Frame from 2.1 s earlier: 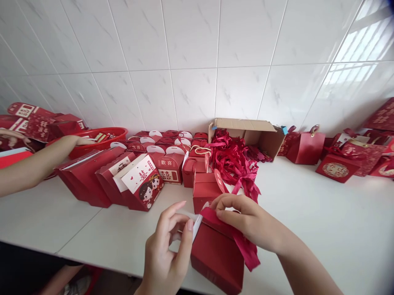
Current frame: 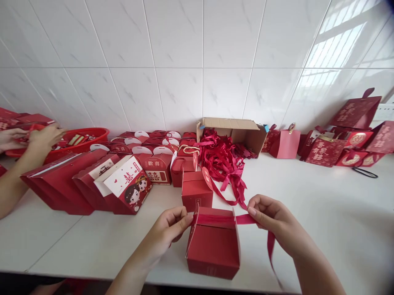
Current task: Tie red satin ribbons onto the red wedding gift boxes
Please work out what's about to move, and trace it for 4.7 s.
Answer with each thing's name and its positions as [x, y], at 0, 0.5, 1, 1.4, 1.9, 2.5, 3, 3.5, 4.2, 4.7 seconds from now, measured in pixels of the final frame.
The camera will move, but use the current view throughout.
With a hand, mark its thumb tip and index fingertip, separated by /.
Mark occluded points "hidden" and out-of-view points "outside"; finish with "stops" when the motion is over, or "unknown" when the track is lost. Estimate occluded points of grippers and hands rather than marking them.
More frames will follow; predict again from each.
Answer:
red gift box with rounded flaps: [213, 243] [218, 242] [219, 235] stops
red satin ribbon: [237, 220] [218, 227] [220, 218] [219, 213] [220, 211] [223, 211] [220, 210] [241, 211] [248, 193] [248, 190]
left hand: [194, 214]/[182, 230] [190, 222]/[176, 237] [183, 220]/[182, 219] [192, 240]/[195, 223] [178, 207]/[185, 199] [181, 212]/[186, 202] [171, 198]/[176, 190] [188, 173]/[193, 179] [213, 141]/[217, 155] [212, 141]/[219, 138]
right hand: [247, 207]/[250, 215] [240, 215]/[245, 223] [259, 213]/[258, 222] [247, 216]/[244, 243] [268, 206]/[263, 213] [269, 211]/[266, 214] [268, 200]/[264, 211] [264, 175]/[263, 175] [259, 138]/[253, 159] [261, 134]/[247, 153]

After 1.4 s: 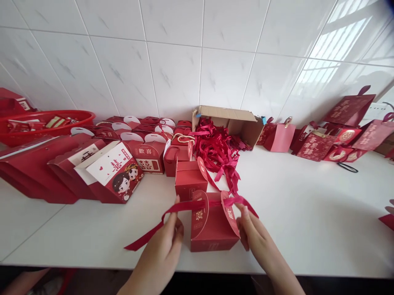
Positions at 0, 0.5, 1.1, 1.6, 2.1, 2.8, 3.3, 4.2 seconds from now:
red satin ribbon: [212, 202] [214, 201] [217, 201] [215, 200] [238, 201] [250, 183] [251, 180] [204, 166]
left hand: [184, 229]/[188, 212] [170, 197]/[178, 188] [174, 203]/[179, 192] [163, 188]/[168, 180] [182, 160]/[188, 167] [215, 122]/[218, 140] [214, 121]/[221, 120] [206, 140]/[213, 124]
right hand: [241, 206]/[236, 231] [264, 196]/[258, 203] [263, 201]/[260, 204] [264, 191]/[259, 202] [266, 165]/[263, 166] [269, 121]/[257, 147] [272, 115]/[252, 140] [229, 161]/[212, 155]

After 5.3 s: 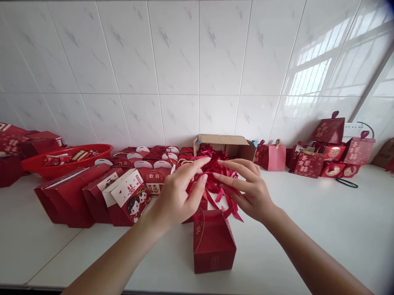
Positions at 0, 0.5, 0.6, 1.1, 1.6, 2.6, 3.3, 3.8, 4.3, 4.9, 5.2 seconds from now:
red satin ribbon: [208, 180] [213, 224] [214, 224] [215, 225] [213, 228] [227, 220] [215, 218] [202, 225] [215, 213] [212, 217] [211, 222]
left hand: [204, 176]/[210, 160] [148, 220]/[148, 220] [150, 227]/[152, 229] [201, 226]/[194, 225] [206, 229]/[192, 236] [208, 211]/[209, 214] [197, 220]/[191, 222] [195, 219]/[188, 233] [225, 194]/[225, 188] [209, 220]/[211, 219] [207, 224]/[208, 223]
right hand: [224, 180]/[212, 177] [276, 226]/[272, 227] [274, 230]/[272, 231] [227, 219]/[226, 209] [226, 219]/[241, 235] [238, 229]/[238, 241] [217, 218]/[217, 226] [215, 218]/[215, 226] [212, 223]/[212, 230] [216, 216]/[216, 218] [217, 217]/[217, 217]

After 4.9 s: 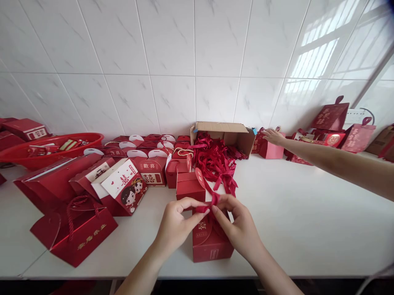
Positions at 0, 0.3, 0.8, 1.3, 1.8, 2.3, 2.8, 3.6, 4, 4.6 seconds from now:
red satin ribbon: [209, 206] [209, 211] [208, 212] [208, 207] [214, 211] [214, 222] [203, 225] [204, 233] [204, 229] [206, 230]
left hand: [206, 209]/[208, 208] [204, 213]/[206, 212] [202, 213]/[205, 213] [205, 205]/[202, 205] [210, 212]/[213, 214] [213, 217]/[219, 222] [206, 213]/[204, 217] [205, 220]/[207, 220] [201, 213]/[203, 219] [208, 235]/[204, 225]
right hand: [213, 206]/[214, 207] [215, 206]/[214, 206] [215, 212]/[207, 211] [210, 207]/[211, 222] [215, 211]/[209, 214] [234, 224]/[227, 219] [226, 225]/[204, 223] [222, 225]/[203, 229] [222, 226]/[202, 228] [222, 225]/[203, 236]

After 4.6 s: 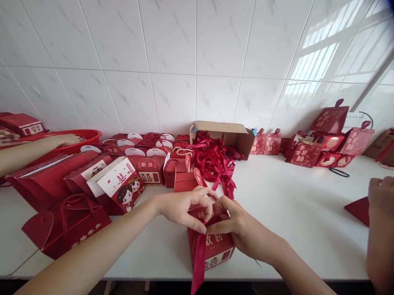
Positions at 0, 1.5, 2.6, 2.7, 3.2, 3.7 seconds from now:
red satin ribbon: [203, 231] [214, 219] [217, 219] [217, 220] [215, 221] [214, 222]
left hand: [205, 236]/[202, 227] [213, 218]/[210, 216] [216, 221]/[207, 222] [217, 223]/[209, 221] [216, 222]/[210, 223] [214, 222]/[196, 224]
right hand: [220, 227]/[200, 238] [222, 208]/[226, 215] [228, 209]/[231, 218] [228, 210]/[231, 218] [227, 208]/[227, 215] [232, 208]/[233, 216]

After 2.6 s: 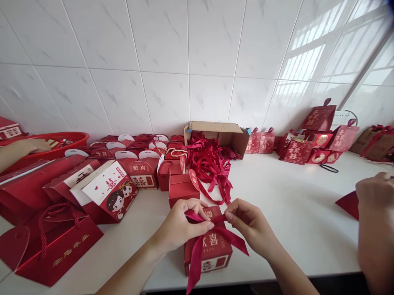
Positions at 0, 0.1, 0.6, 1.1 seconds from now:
left hand: [213, 225]/[205, 227] [215, 228]/[206, 226] [214, 226]/[207, 229] [212, 227]/[193, 231]

